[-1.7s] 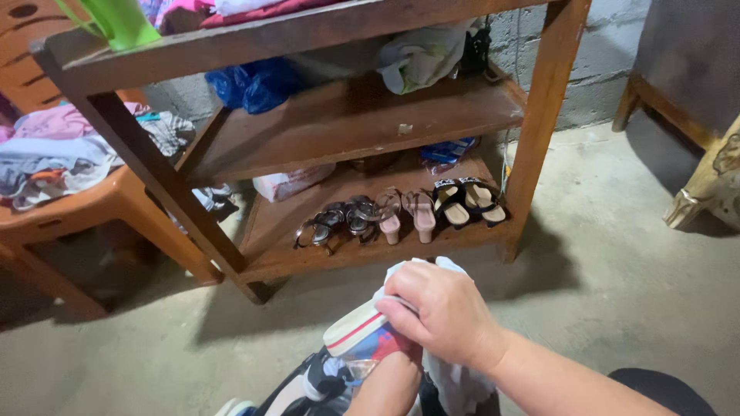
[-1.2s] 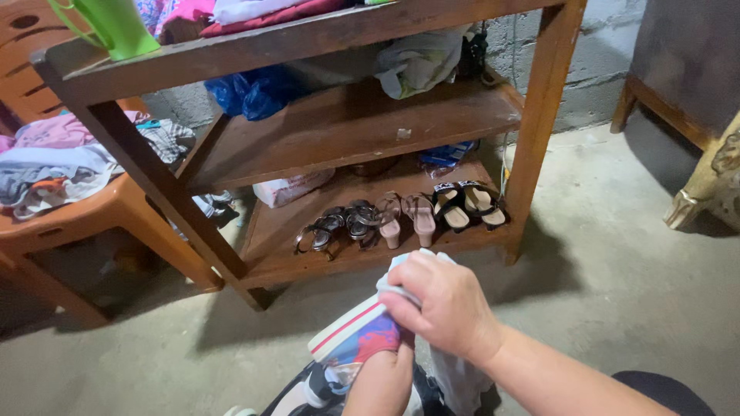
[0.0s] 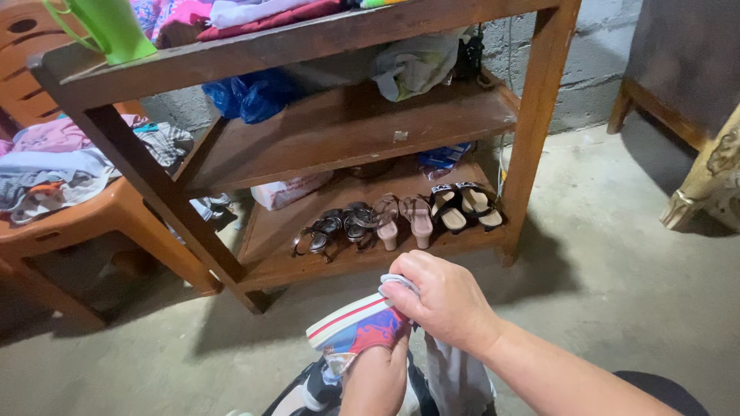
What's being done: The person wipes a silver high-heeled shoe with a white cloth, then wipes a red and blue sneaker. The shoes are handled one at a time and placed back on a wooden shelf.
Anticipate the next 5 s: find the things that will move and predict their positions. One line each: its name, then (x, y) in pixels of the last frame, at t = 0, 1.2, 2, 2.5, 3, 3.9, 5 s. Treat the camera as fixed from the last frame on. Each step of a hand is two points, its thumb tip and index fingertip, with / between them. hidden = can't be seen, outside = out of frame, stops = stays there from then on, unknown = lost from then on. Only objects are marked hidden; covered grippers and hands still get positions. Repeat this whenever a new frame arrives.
red and blue sneaker: (364, 328) (370, 323) (365, 323) (367, 322) (369, 324) (364, 315) (352, 315)
white cloth: (453, 364) (455, 356) (450, 367) (438, 368) (447, 366) (449, 359) (449, 359)
left hand: (406, 331)/(402, 314) (402, 350)/(403, 324) (400, 359)/(400, 356) (401, 354)/(403, 345) (403, 351)/(401, 347) (399, 333)/(400, 309) (386, 323)/(387, 300)
right hand: (386, 289)/(395, 282) (400, 269)/(408, 269) (385, 303)/(396, 293) (379, 303)/(390, 295) (383, 296)/(394, 290) (389, 285)/(399, 277) (390, 278)/(399, 272)

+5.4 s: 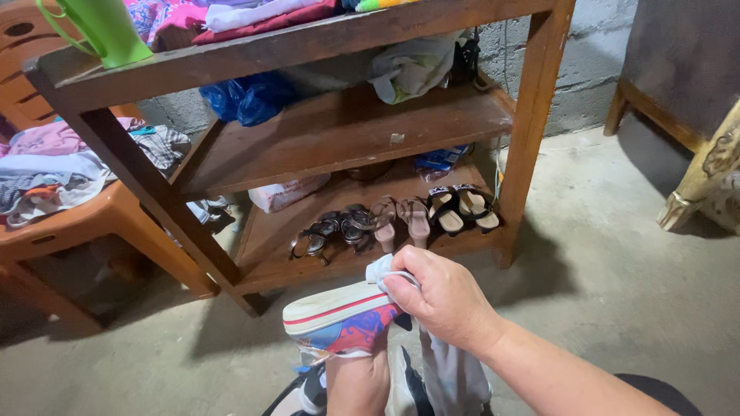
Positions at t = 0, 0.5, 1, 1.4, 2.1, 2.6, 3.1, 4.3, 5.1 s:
red and blue sneaker: (349, 319) (357, 321) (362, 321) (354, 322) (364, 319) (366, 320) (349, 316) (358, 318) (359, 321)
white cloth: (451, 363) (452, 362) (449, 365) (437, 377) (452, 373) (451, 373) (450, 370) stops
left hand: (384, 325)/(384, 302) (393, 326)/(392, 309) (398, 345)/(399, 329) (400, 332)/(397, 317) (406, 337)/(402, 323) (411, 338)/(404, 319) (389, 321)/(389, 303) (404, 323)/(405, 308) (409, 323)/(411, 310)
right hand: (386, 282)/(396, 276) (387, 283)/(394, 279) (379, 293)/(390, 285) (366, 322)/(378, 306) (383, 302)/(391, 295) (386, 307)/(396, 298) (384, 302)/(396, 295) stops

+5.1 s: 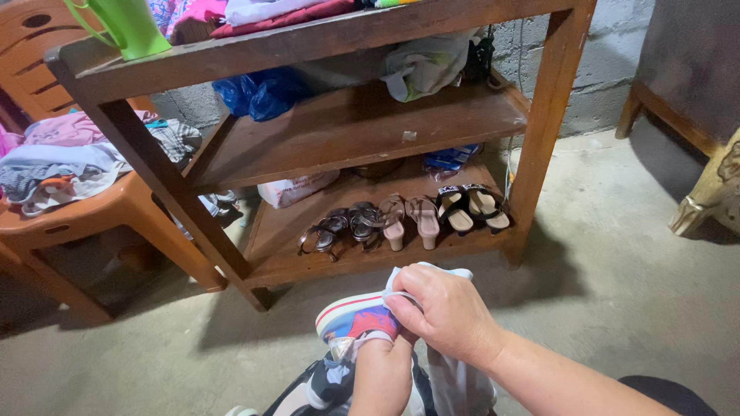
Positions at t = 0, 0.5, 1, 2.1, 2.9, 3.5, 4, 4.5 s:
red and blue sneaker: (368, 319) (371, 323) (379, 333) (366, 312) (397, 311) (393, 310) (406, 292) (372, 266)
white cloth: (456, 370) (458, 372) (464, 376) (457, 374) (467, 342) (464, 345) (482, 297) (454, 321)
left hand: (418, 323)/(419, 310) (419, 330)/(424, 324) (419, 347)/(428, 355) (413, 322)/(422, 315) (408, 312)/(424, 299) (397, 308)/(418, 301) (385, 301)/(408, 292) (335, 291)/(357, 277)
right hand: (389, 301)/(402, 295) (390, 303)/(399, 300) (392, 304)/(402, 302) (390, 308)/(402, 293) (423, 245)/(431, 242) (411, 266)/(415, 253) (505, 185)/(490, 204) (435, 233)/(440, 228)

